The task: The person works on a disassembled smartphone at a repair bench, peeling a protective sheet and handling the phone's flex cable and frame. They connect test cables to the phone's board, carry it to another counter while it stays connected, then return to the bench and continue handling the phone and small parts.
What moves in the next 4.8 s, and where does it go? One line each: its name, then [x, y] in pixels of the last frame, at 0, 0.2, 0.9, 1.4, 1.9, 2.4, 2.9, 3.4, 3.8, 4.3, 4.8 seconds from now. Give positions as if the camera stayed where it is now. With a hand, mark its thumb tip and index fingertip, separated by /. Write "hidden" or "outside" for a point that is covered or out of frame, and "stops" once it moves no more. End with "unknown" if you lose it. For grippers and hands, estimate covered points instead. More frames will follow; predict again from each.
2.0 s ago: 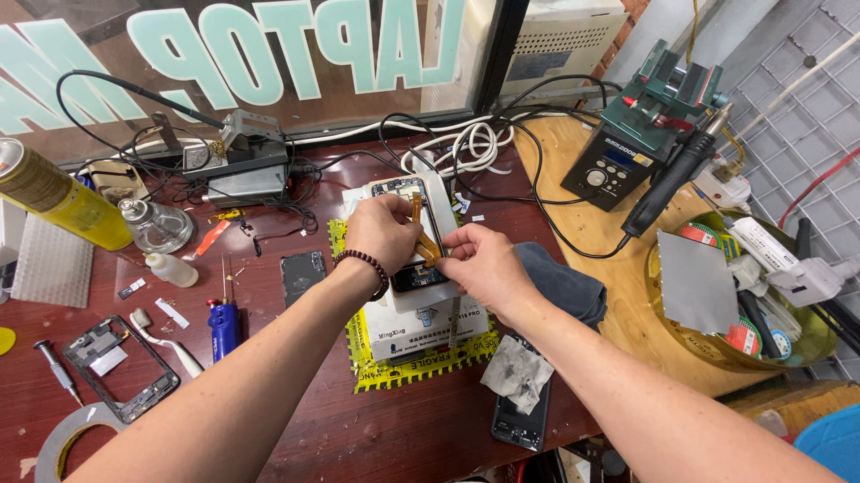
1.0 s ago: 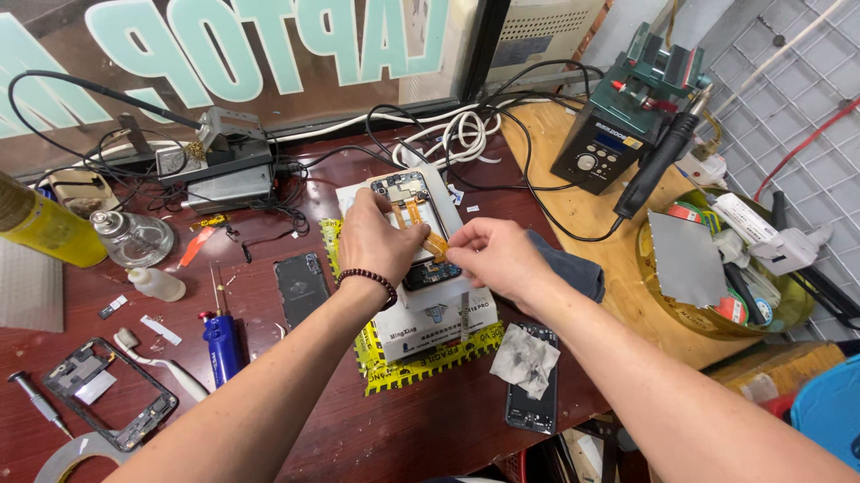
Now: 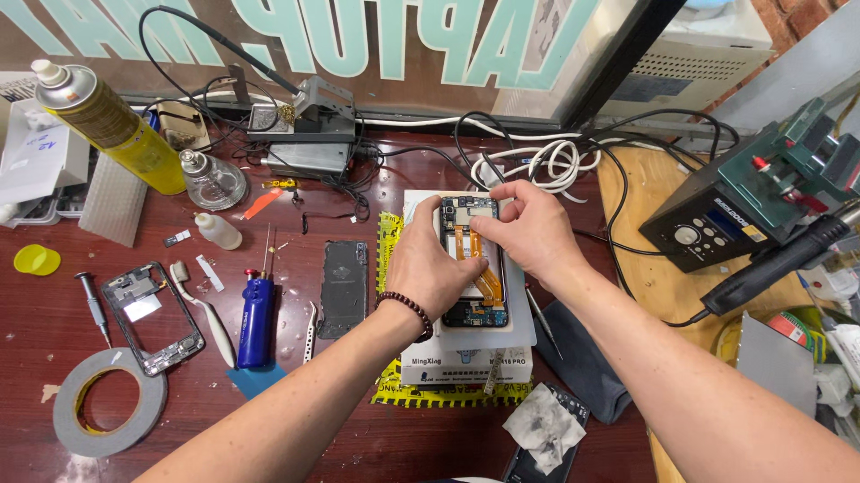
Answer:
left hand: [482, 262]/[437, 199] [479, 255]/[432, 198] [478, 257]/[434, 200] [476, 254]/[429, 199] [476, 256]/[430, 200] [475, 251]/[429, 200] [474, 256]/[429, 202] [473, 257]/[459, 236] [474, 248]/[459, 241] [443, 281]/[441, 269] [441, 276]/[435, 256]
right hand: [475, 224]/[493, 199] [476, 226]/[494, 198] [479, 231]/[489, 199] [479, 233]/[491, 202] [482, 228]/[490, 202] [478, 230]/[491, 203] [475, 231]/[490, 204] [483, 219]/[484, 204] [481, 232]/[491, 205] [507, 263]/[504, 266] [513, 264]/[507, 265]

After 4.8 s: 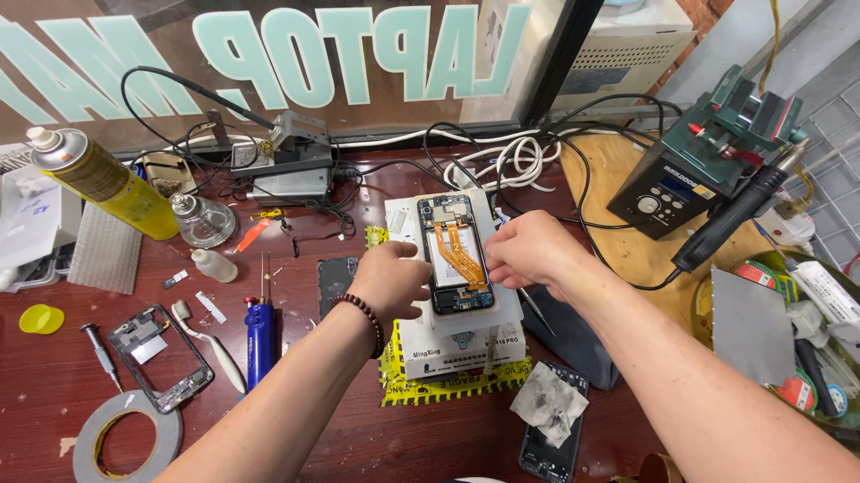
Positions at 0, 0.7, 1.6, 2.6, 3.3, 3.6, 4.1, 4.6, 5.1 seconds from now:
opened smartphone with orange flex cables: [456, 254] [457, 252] [450, 249] [450, 249] [439, 240] stops
curved metal tweezers: [313, 325] [313, 325] [313, 325] [453, 225] [511, 284] [508, 287] [505, 284] stops
left hand: [426, 270]/[419, 255] [470, 294]/[464, 286] [262, 313]/[260, 313] [463, 231]/[456, 232] [450, 277]/[447, 271] [452, 280]/[448, 272] stops
right hand: [491, 250]/[486, 252] [495, 299]/[494, 286] [514, 256]/[511, 247] [475, 252]/[456, 219] [518, 281]/[502, 266] [513, 284]/[496, 272] [511, 280]/[493, 271] stops

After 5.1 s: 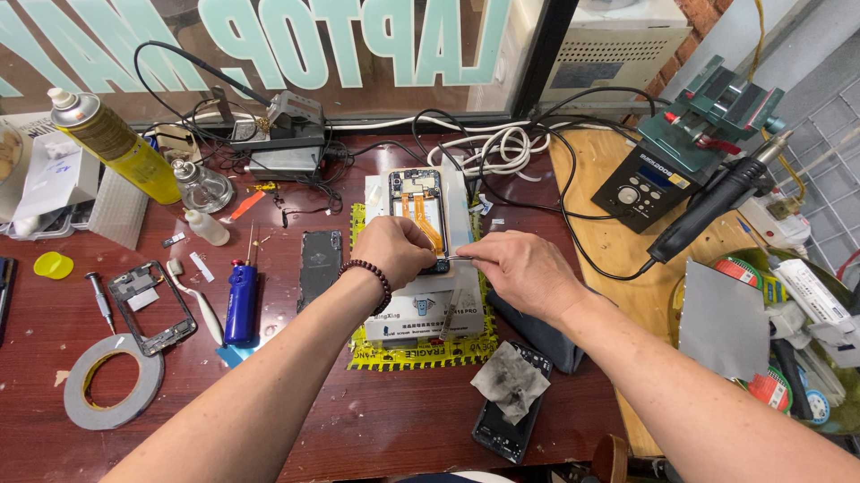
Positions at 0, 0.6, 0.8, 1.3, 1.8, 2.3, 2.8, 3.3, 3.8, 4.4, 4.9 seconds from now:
curved metal tweezers: [460, 256] [459, 258] [459, 257] [459, 259] [459, 260] [460, 259] [479, 250] [476, 240] [478, 239] stops
right hand: [475, 261]/[460, 251] [476, 262]/[460, 253] [476, 263]/[460, 252] [476, 263]/[462, 253] [474, 263]/[461, 254] [478, 264]/[464, 255] [458, 260]/[460, 262] stops

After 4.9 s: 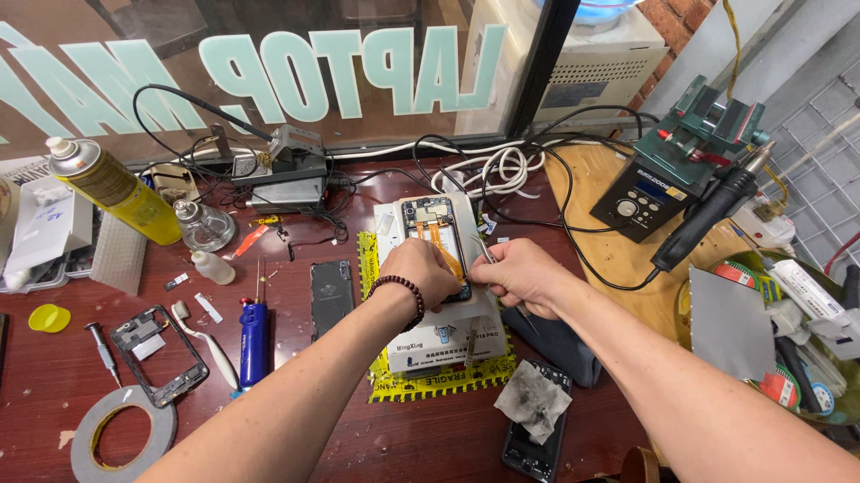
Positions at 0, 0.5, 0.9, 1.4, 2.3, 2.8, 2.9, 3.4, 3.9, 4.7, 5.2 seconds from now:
opened smartphone with orange flex cables: [435, 248] [435, 247] [436, 246] [436, 248] [442, 255] [447, 255] [447, 255] [444, 253] [400, 234] [306, 201] [101, 233]
curved metal tweezers: [488, 254] [481, 245] [463, 192] [492, 221] [453, 227] [496, 239] [494, 241] [491, 239] [492, 231] [437, 230] [389, 230]
left hand: [455, 287]/[447, 287] [455, 287]/[447, 287] [453, 284]/[450, 285] [408, 249]/[406, 250] [404, 224]/[406, 191] [425, 274]/[426, 265] [427, 279]/[421, 264] [442, 260]/[427, 271] [394, 243]/[392, 240] [291, 213]/[306, 203] [124, 293]/[138, 274]
right hand: [470, 275]/[475, 276] [468, 268]/[476, 272] [457, 221]/[465, 222] [474, 228]/[479, 233] [438, 242]/[438, 209] [478, 248]/[487, 250] [475, 251]/[479, 262] [470, 247]/[467, 255] [471, 235]/[490, 228] [311, 222]/[304, 219] [129, 267]/[127, 266]

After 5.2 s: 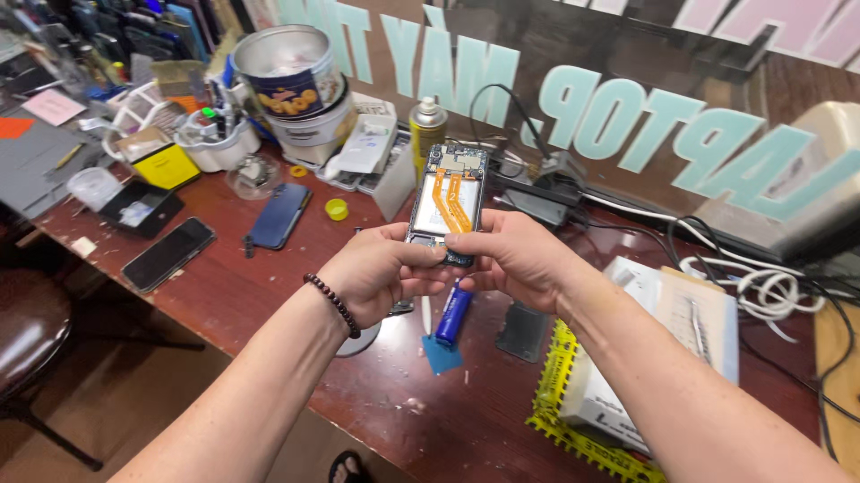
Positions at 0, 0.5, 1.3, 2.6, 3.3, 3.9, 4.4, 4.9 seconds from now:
opened smartphone with orange flex cables: [449, 201] [179, 168] outside outside outside outside outside outside
left hand: [435, 251]/[444, 240] [188, 210]/[197, 205] outside/[9, 113] outside outside outside outside outside
right hand: [453, 235]/[443, 231] [183, 207]/[183, 201] [9, 107]/[12, 103] outside outside outside outside outside

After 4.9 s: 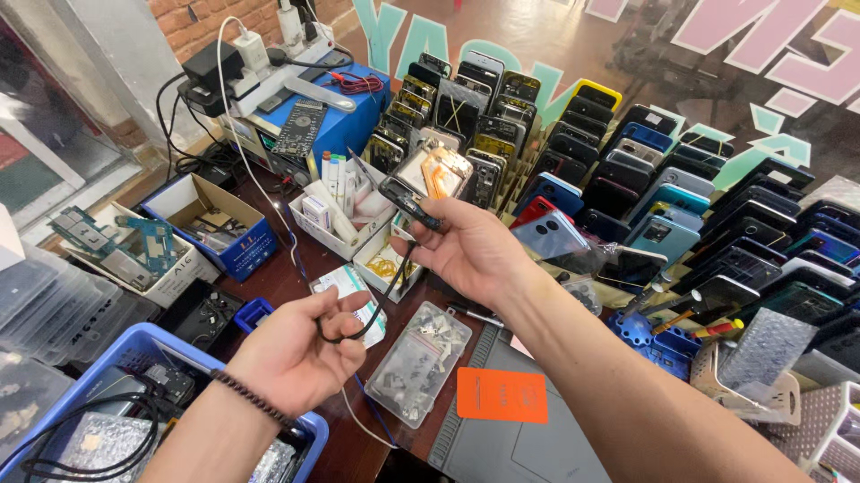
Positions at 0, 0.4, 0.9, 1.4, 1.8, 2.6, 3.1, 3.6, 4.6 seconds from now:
opened smartphone with orange flex cables: [427, 178] [385, 181] [484, 169] [485, 164] [461, 182] [424, 192] [422, 191] [418, 188] [365, 227]
black multi-head charging cable: [363, 326] [370, 321] [364, 293] [390, 311] [375, 330] [364, 333] [362, 331] [365, 335] [371, 365]
left hand: [336, 290]/[362, 302] [368, 201]/[409, 224] [389, 208]/[409, 216] [420, 232]/[434, 242] [415, 249]/[424, 265] [397, 247]/[409, 261] [394, 250]/[409, 256] [396, 258]/[400, 274] [367, 278]/[370, 268]
right hand: [424, 206]/[420, 205] [403, 228]/[385, 213] [482, 205]/[476, 197] [477, 190]/[475, 184] [453, 208]/[450, 203] [416, 222]/[414, 218] [415, 222]/[413, 214] [410, 229]/[404, 217] [385, 271]/[370, 260]

